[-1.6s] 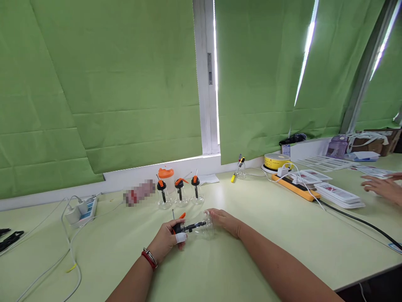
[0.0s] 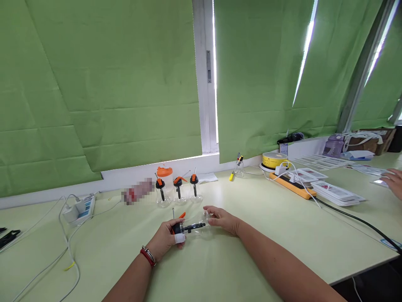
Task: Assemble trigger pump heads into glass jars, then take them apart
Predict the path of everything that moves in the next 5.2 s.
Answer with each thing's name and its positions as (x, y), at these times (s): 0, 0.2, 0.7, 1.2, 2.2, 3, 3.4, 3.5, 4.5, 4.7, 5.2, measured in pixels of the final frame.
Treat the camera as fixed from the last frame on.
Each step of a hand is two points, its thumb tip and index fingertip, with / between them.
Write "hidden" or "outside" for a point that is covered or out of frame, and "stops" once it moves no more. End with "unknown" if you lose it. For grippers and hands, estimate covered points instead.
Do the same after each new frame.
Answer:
right hand: (208, 221)/(203, 216) (208, 210)/(201, 218) (207, 219)/(205, 221) (212, 205)/(206, 205) (204, 218)/(199, 217) (208, 228)/(202, 208) (206, 216)/(201, 221) (207, 212)/(202, 223) (208, 230)/(202, 207) (206, 224)/(201, 209) (206, 222)/(201, 209)

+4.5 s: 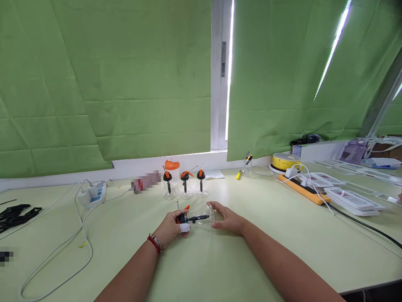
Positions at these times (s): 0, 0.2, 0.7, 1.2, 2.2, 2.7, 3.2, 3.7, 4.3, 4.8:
black pump head with orange trigger: (185, 218) (186, 218) (186, 218) (202, 197) (217, 173) stops
clear glass jar: (204, 217) (205, 217) (204, 217) (212, 208) (217, 185) stops
black pump cap with metal spout: (167, 177) (167, 177) (167, 177) (167, 177) (167, 177) (175, 176) (173, 180) (185, 209) (178, 205) (176, 209)
clear glass jar: (170, 191) (170, 191) (170, 191) (170, 191) (170, 191) (176, 190) (176, 196) (189, 235) (178, 236) (175, 242)
orange trigger lever: (167, 174) (167, 174) (167, 174) (167, 174) (167, 174) (174, 173) (173, 177) (185, 203) (182, 197) (185, 208)
black pump cylinder with spring: (169, 188) (169, 188) (169, 188) (169, 188) (169, 188) (176, 187) (175, 192) (187, 228) (177, 226) (175, 235)
small brass nozzle tip: hidden hidden hidden hidden hidden hidden hidden (197, 185) (204, 196) (200, 202)
left hand: (193, 227)/(192, 212) (193, 227)/(192, 213) (193, 226)/(192, 213) (190, 217)/(178, 194) (175, 195)/(166, 184) (179, 195)/(172, 187) (179, 204)/(174, 198) (184, 258)/(198, 227) (182, 218)/(189, 201) (179, 208)/(183, 213)
right hand: (213, 225)/(207, 202) (211, 219)/(206, 204) (211, 217)/(206, 204) (211, 215)/(211, 198) (216, 189)/(219, 180) (219, 190)/(221, 182) (219, 188)/(226, 174) (207, 193)/(200, 191) (205, 197)/(206, 205) (200, 200)/(201, 208)

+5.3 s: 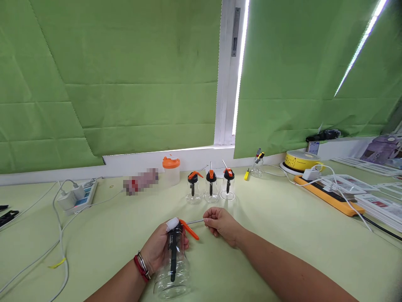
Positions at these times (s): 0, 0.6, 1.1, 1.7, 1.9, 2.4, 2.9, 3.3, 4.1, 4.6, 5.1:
black pump cap with metal spout: (175, 229) (175, 231) (173, 229) (165, 224) (160, 220) (170, 242) (175, 247) (176, 249) (176, 249) (172, 238) (176, 243)
clear glass jar: (173, 272) (173, 273) (170, 272) (177, 259) (187, 240) (198, 247) (203, 258) (205, 256) (210, 246) (260, 209) (267, 209)
orange trigger lever: (188, 229) (188, 229) (187, 228) (177, 214) (170, 205) (176, 215) (184, 220) (186, 222) (187, 223) (176, 216) (177, 218)
black pump cylinder with spring: (173, 264) (174, 266) (171, 262) (175, 254) (183, 236) (192, 244) (199, 255) (200, 255) (204, 246) (195, 227) (198, 233)
left hand: (180, 220)/(184, 227) (179, 219)/(185, 229) (176, 218)/(182, 226) (167, 218)/(172, 215) (161, 215)/(167, 209) (175, 221)/(172, 237) (179, 222)/(174, 242) (183, 226)/(178, 244) (180, 224)/(180, 249) (175, 220)/(177, 234) (178, 221)/(179, 235)
right hand: (203, 217)/(205, 219) (204, 218)/(205, 219) (208, 218)/(207, 216) (210, 210)/(210, 212) (210, 217)/(200, 229) (205, 246)/(200, 228) (210, 250)/(203, 230) (207, 257)/(204, 227) (223, 260)/(215, 267) (258, 217)/(266, 203) (253, 222)/(272, 195)

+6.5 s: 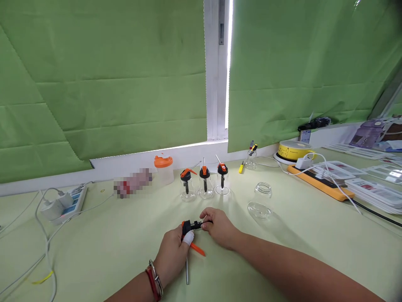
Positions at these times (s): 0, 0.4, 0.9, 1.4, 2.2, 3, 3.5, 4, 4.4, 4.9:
black pump cap with metal spout: (187, 227) (187, 226) (187, 225) (187, 225) (182, 223) (177, 217) stops
orange trigger lever: (197, 248) (197, 245) (196, 244) (195, 244) (189, 242) (182, 236) (174, 226) stops
black pump cylinder with spring: (200, 224) (201, 222) (201, 223) (200, 222) (203, 220) (221, 209) (222, 210) (224, 209) (225, 207) (228, 209)
left hand: (193, 230)/(190, 241) (193, 229)/(189, 240) (193, 228)/(187, 240) (192, 227)/(186, 239) (189, 225)/(186, 234) (180, 222)/(175, 223) (204, 257)/(207, 241) (206, 260)/(206, 229) (208, 260)/(207, 228) (229, 244)/(223, 220)
right hand: (204, 226)/(201, 220) (204, 226)/(201, 222) (204, 225)/(201, 221) (204, 224)/(202, 220) (205, 224)/(204, 222) (221, 208)/(221, 211) (224, 205)/(226, 209) (229, 208)/(228, 211) (231, 209)/(228, 207) (233, 210)/(229, 209)

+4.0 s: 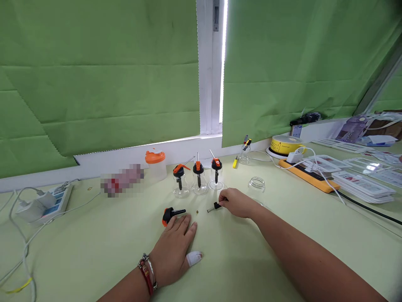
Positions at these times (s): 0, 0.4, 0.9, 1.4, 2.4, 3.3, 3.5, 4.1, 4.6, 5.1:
black pump cap with metal spout: (170, 215) (170, 215) (170, 215) (170, 215) (169, 215) (185, 237) (190, 251) (174, 260) (177, 242) (192, 217)
orange trigger lever: (165, 222) (165, 222) (165, 222) (165, 222) (172, 233) (173, 260) (177, 252) (151, 278) (161, 264) (162, 243)
black pump cylinder with spring: (217, 205) (219, 202) (222, 204) (223, 214) (213, 211) stops
thin metal plunger rod: hidden hidden hidden hidden hidden (194, 238) (194, 240) (182, 223) (173, 226) (173, 226)
left hand: (199, 256)/(199, 225) (201, 257)/(200, 224) (222, 240)/(217, 215) (222, 239)/(217, 216) (172, 220)/(168, 212) (181, 246)/(187, 236) (183, 262)/(195, 251) (174, 270)/(180, 257) (180, 251)/(175, 239) (167, 218)/(163, 224)
right hand: (222, 203)/(222, 206) (225, 204)/(222, 202) (226, 205)/(222, 204) (229, 217)/(224, 214) (217, 215)/(211, 209) (200, 245)/(202, 248) (198, 240)/(199, 245) (186, 233)/(186, 239) (184, 252)/(183, 238) (203, 220)/(194, 211)

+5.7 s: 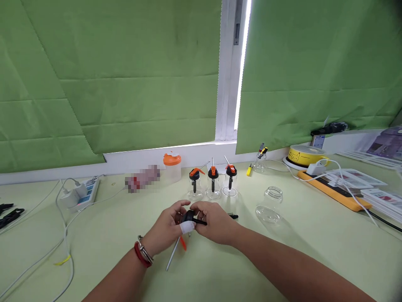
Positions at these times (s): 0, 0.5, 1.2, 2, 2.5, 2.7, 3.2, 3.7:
black pump cap with metal spout: (190, 218) (144, 204) (141, 235) stops
glass jar with orange trigger pump: (213, 182) (212, 181) (215, 182) (216, 245) (185, 266) (189, 266) (184, 270) (182, 265)
left hand: (196, 226)/(195, 205) (146, 212)/(151, 199) (152, 220)/(156, 218) (174, 255)/(186, 216) (197, 248)/(203, 228) (195, 245)/(204, 232) (191, 237)/(195, 235) (189, 234)/(193, 233)
right hand: (197, 227)/(190, 217) (213, 176)/(211, 169) (212, 175)/(213, 168) (206, 238)/(206, 217) (225, 210)/(227, 220) (222, 209)/(225, 228) (212, 230)/(215, 234) (212, 229)/(214, 231)

